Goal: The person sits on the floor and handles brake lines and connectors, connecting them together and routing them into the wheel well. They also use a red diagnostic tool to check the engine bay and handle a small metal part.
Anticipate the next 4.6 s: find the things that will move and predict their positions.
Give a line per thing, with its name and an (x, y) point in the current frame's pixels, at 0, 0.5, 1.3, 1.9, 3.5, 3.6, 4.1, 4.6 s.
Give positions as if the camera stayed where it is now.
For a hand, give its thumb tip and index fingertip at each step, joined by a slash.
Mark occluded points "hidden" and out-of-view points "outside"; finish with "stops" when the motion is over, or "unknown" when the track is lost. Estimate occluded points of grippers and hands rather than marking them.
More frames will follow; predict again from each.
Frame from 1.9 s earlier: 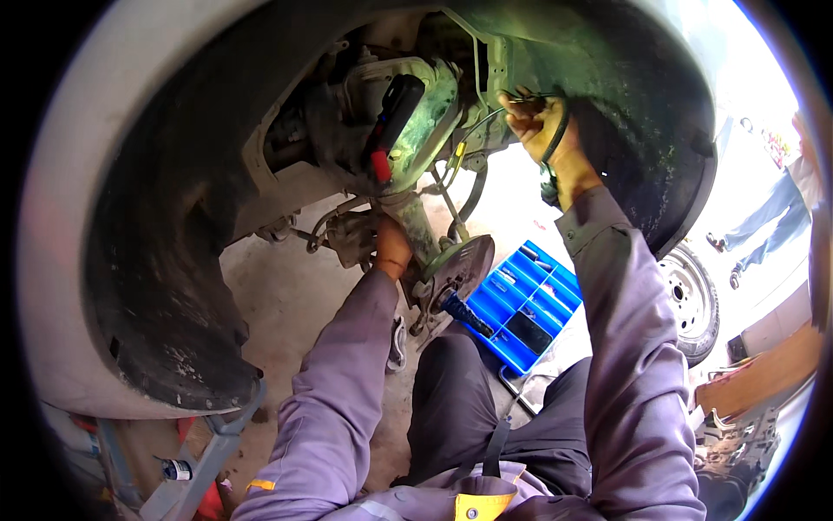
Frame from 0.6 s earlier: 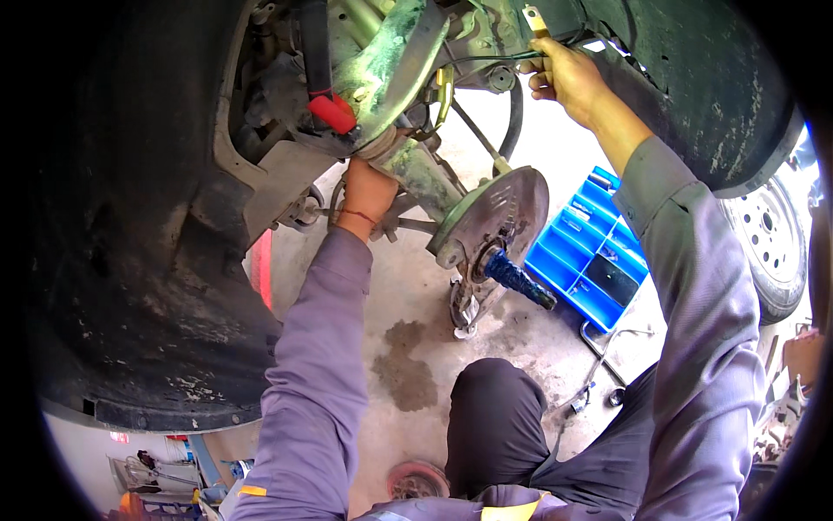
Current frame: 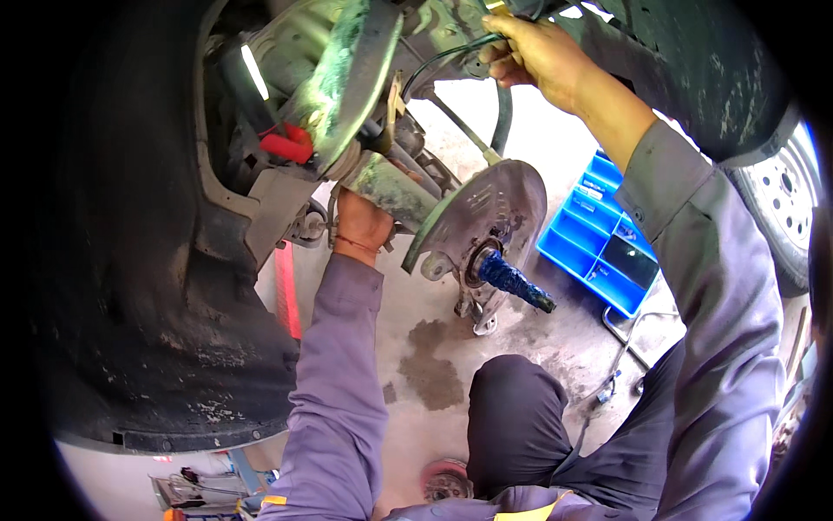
black sensor cable with brass brackets: (449, 53) (449, 32) (420, 8) (438, 8) (577, 53) (586, 76) (607, 123) (665, 76)
left hand: (362, 159)/(384, 157) (355, 166)/(374, 159) (364, 162)/(392, 152) (378, 188)/(401, 176) (380, 242)/(390, 234) (425, 244)/(430, 233) (416, 211)/(415, 196) (359, 182)/(360, 162)
right hand: (484, 22)/(485, 37) (455, 4)/(445, 22) outside/(422, 7) outside (606, 33)/(613, 41) (631, 69)/(629, 77) (653, 119)/(644, 123) (752, 143)/(724, 119)

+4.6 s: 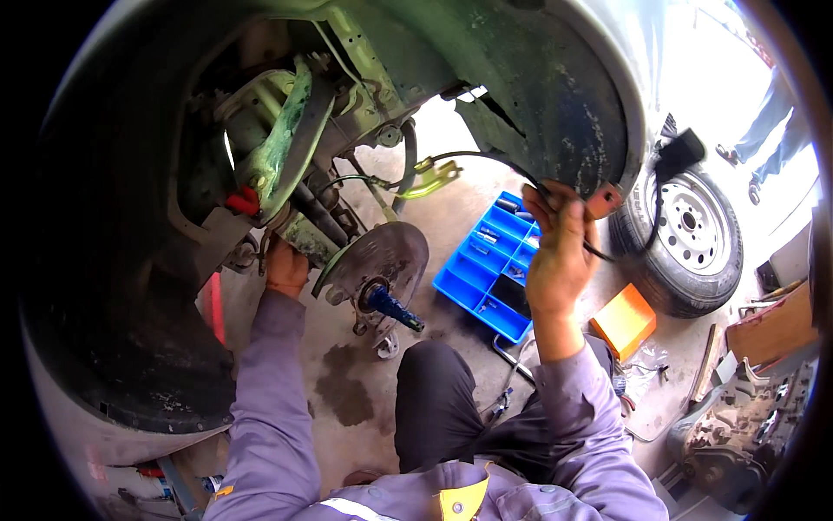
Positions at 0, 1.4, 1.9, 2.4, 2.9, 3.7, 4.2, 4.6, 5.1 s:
black sensor cable with brass brackets: (508, 163) (621, 366) (606, 384) (624, 366) (562, 417) (624, 376) (713, 370) (663, 395) (718, 408)
grey sensor cable with metal brackets: (519, 358) (519, 358) (519, 358) (519, 358) (519, 358) (519, 358) (519, 358) (519, 358) (548, 335)
left hand: (288, 225)/(290, 208) (683, 289)/(689, 285) (648, 330)/(647, 335) (623, 318)/(633, 315) (571, 410)/(568, 414) (647, 336)/(649, 331) (551, 341)/(540, 338) (510, 383)/(498, 376) (534, 355)/(530, 340)
right hand: (579, 204)/(559, 188) (618, 352)/(600, 361) (597, 372)/(584, 354) (580, 433)/(593, 395) (634, 396)/(634, 393) (605, 438)/(586, 404) (706, 377)/(700, 368) (650, 404)/(651, 398) (724, 404)/(724, 392)

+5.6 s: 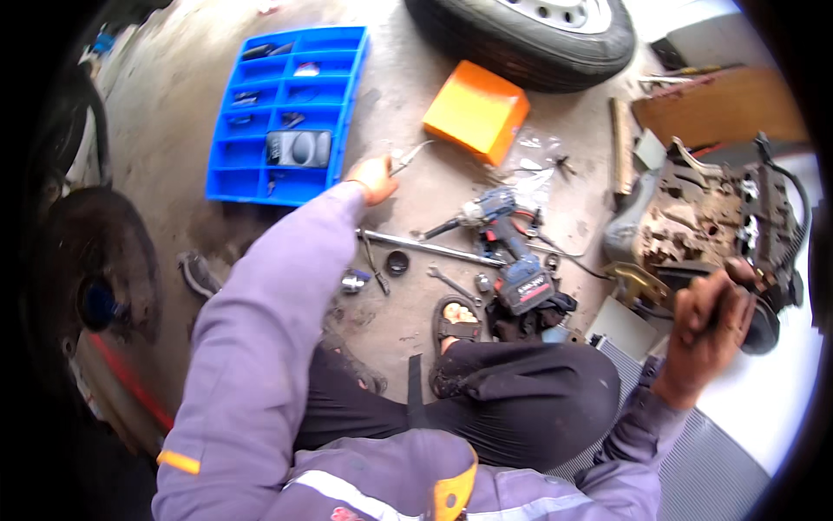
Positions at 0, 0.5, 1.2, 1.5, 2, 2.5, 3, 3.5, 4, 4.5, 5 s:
black sensor cable with brass brackets: (683, 302) (727, 219) (757, 205) (775, 195) (695, 141) (631, 187) (582, 176) (567, 159) (560, 151) (565, 102) (566, 162)
grey sensor cable with metal brackets: (394, 167) (659, 100) hidden (754, 111) (722, 104) (631, 157) (588, 149) (555, 115) (550, 124) (589, 79) (614, 150)
left hand: (389, 179)/(385, 169) (732, 60)/(727, 111) unknown
right hand: (744, 292)/(732, 257) (731, 215)/(724, 180) unknown

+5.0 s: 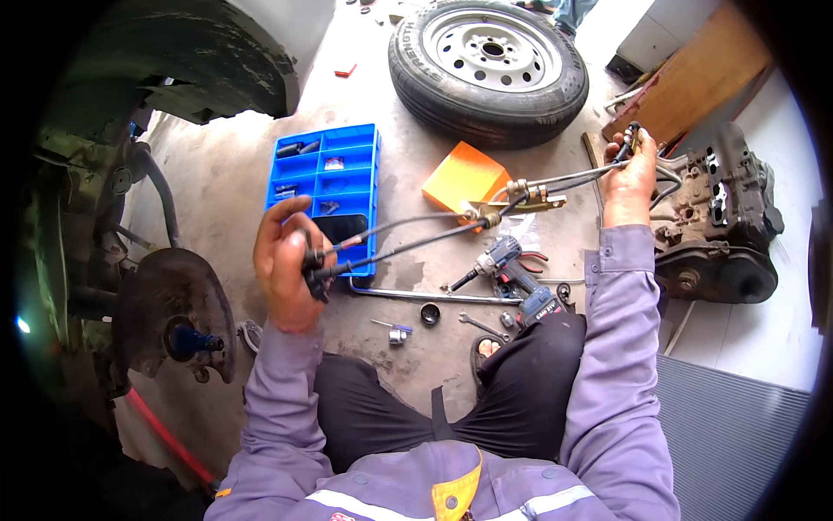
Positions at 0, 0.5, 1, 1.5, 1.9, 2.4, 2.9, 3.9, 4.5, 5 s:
black sensor cable with brass brackets: (521, 201) (507, 187) (516, 183) (518, 236) (507, 235) (503, 219) (506, 211) (505, 257) (510, 249) (514, 243)
grey sensor cable with metal brackets: (523, 186) (513, 171) (533, 163) (545, 197) (535, 204) (534, 191) (527, 204) (523, 230) (519, 228) (508, 239)
left hand: (297, 233)/(307, 198) (278, 235)/(298, 215) (258, 236)/(283, 215) (255, 250)/(279, 229) (262, 243)/(285, 234) (246, 250)/(267, 242) (271, 229)/(286, 230) (280, 251)/(291, 250) (263, 244)/(277, 232) (278, 241)/(291, 233)
right hand: (643, 131)/(636, 130) (631, 106)/(626, 101) (698, 137)/(639, 84) (707, 154)/(633, 91) (692, 171)/(620, 103) (650, 144)/(633, 136) (647, 153)/(641, 151) (591, 137)/(583, 133) (607, 142)/(595, 132) (620, 143)/(595, 141)

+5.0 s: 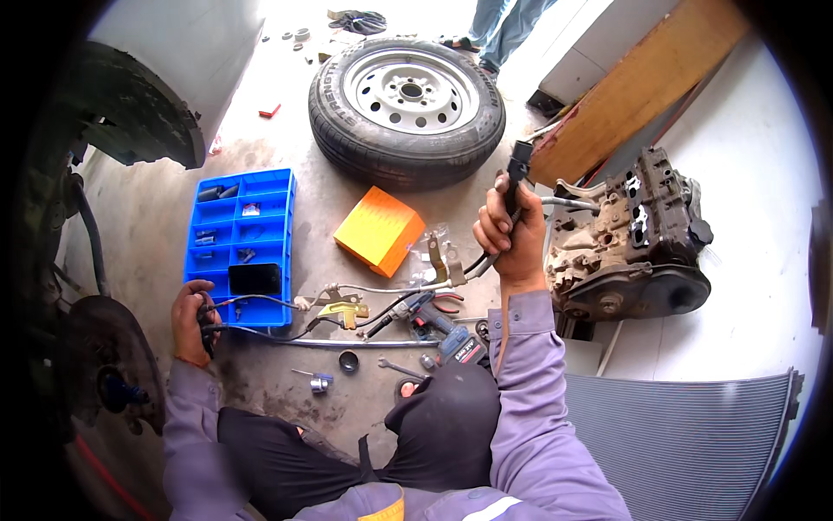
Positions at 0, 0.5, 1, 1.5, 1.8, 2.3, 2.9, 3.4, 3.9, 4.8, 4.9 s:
black sensor cable with brass brackets: (416, 292) (427, 293) (438, 286) (398, 202) (392, 171) (375, 158) (339, 188) (303, 206) (317, 189) (351, 188) (353, 183)
grey sensor cable with metal brackets: (410, 289) (433, 296) (431, 286) (440, 134) (446, 168) (437, 165) (401, 189) (375, 201) (390, 201) (511, 244) (517, 237)
left hand: (195, 293)/(208, 285) (262, 252)/(267, 257) (334, 243)/(330, 237) (409, 115)/(421, 116) (374, 137)/(382, 101) (323, 90)/(322, 71) (279, 154)/(302, 119) (234, 170)/(259, 117) (265, 171)/(299, 123) (257, 56)/(282, 67) (256, 49)/(284, 58)
right hand: (524, 183)/(497, 184) (581, 217)/(544, 219) (535, 188)/(510, 183) (388, 132)/(376, 126) (385, 162)/(384, 150) (386, 164)/(374, 161) (345, 195)/(338, 179) (319, 216)/(311, 203) (328, 196)/(322, 188) (581, 200)/(565, 195) (594, 195)/(576, 189)

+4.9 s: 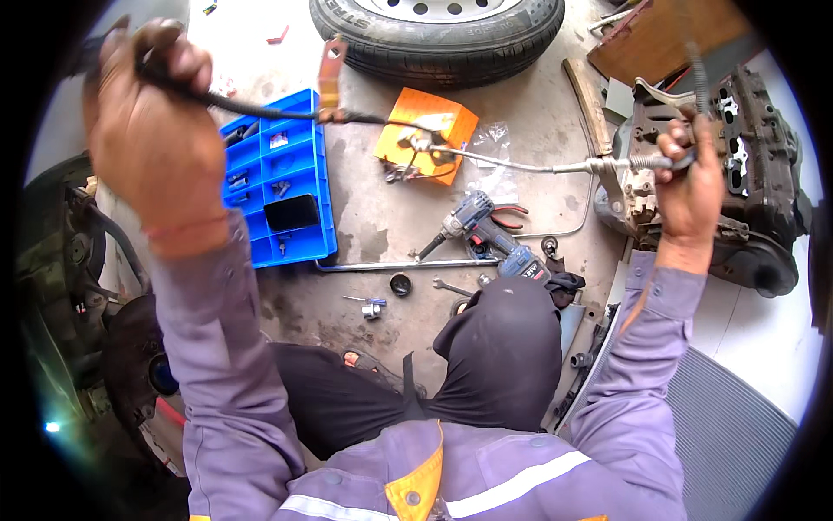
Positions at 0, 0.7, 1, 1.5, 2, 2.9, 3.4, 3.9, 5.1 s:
black sensor cable with brass brackets: (332, 116) outside outside outside outside hidden hidden hidden (159, 255)
grey sensor cable with metal brackets: (592, 165) (798, 249) hidden hidden hidden (540, 161) stops

